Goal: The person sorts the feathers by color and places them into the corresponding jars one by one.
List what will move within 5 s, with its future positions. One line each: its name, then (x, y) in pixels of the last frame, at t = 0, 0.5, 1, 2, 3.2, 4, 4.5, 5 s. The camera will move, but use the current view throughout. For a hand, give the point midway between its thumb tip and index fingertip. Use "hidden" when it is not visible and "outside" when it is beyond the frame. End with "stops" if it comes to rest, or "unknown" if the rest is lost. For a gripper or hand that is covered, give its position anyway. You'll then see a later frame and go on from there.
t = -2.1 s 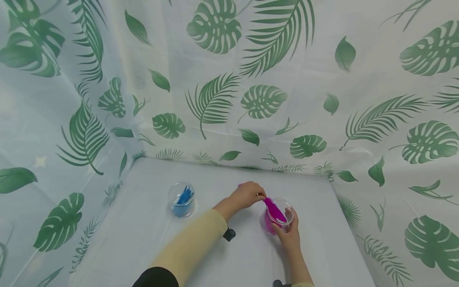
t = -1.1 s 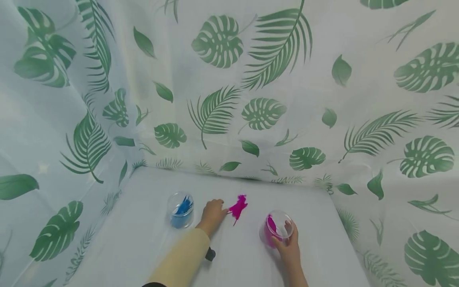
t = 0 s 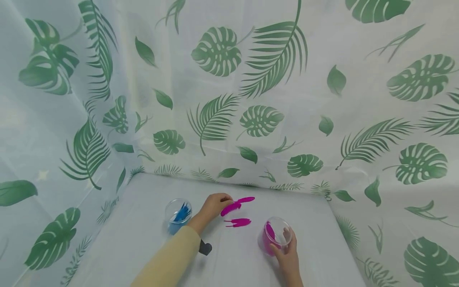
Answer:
magenta feather: (245, 200) (268, 210) (275, 236) hidden hidden hidden hidden hidden
broad magenta feather: (230, 208) (230, 208) (230, 208) (230, 208) (229, 206) (255, 196) (273, 227) hidden
left hand: (241, 202) (263, 206) (277, 228) (233, 205) (228, 211) (257, 199) (275, 221) (274, 219)

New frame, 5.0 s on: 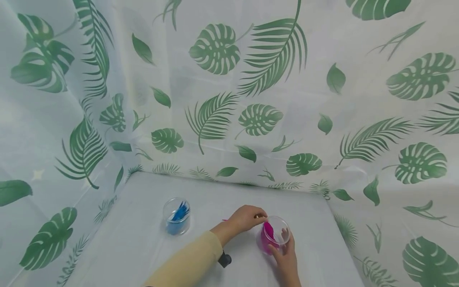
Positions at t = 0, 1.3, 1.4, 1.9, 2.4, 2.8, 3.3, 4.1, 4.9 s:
magenta feather: (238, 220) (238, 220) (238, 220) (235, 216) (234, 221) (234, 218) (251, 202) (271, 231) hidden
left hand: (273, 218) (231, 222) (231, 222) (231, 219) (230, 218) (230, 216) (244, 200) (268, 221) (256, 211)

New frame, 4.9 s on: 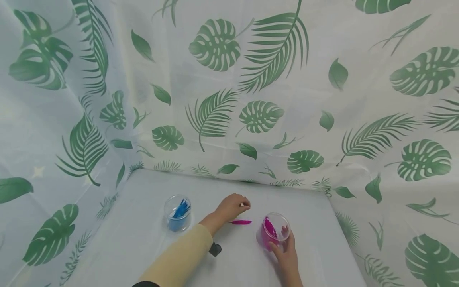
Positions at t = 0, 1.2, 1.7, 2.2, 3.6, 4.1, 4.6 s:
slim magenta feather: (240, 222) (240, 224) (239, 224) (237, 220) (261, 207) (268, 226) hidden
left hand: (257, 209) (235, 223) (234, 222) (234, 219) (256, 199) (268, 215) unknown

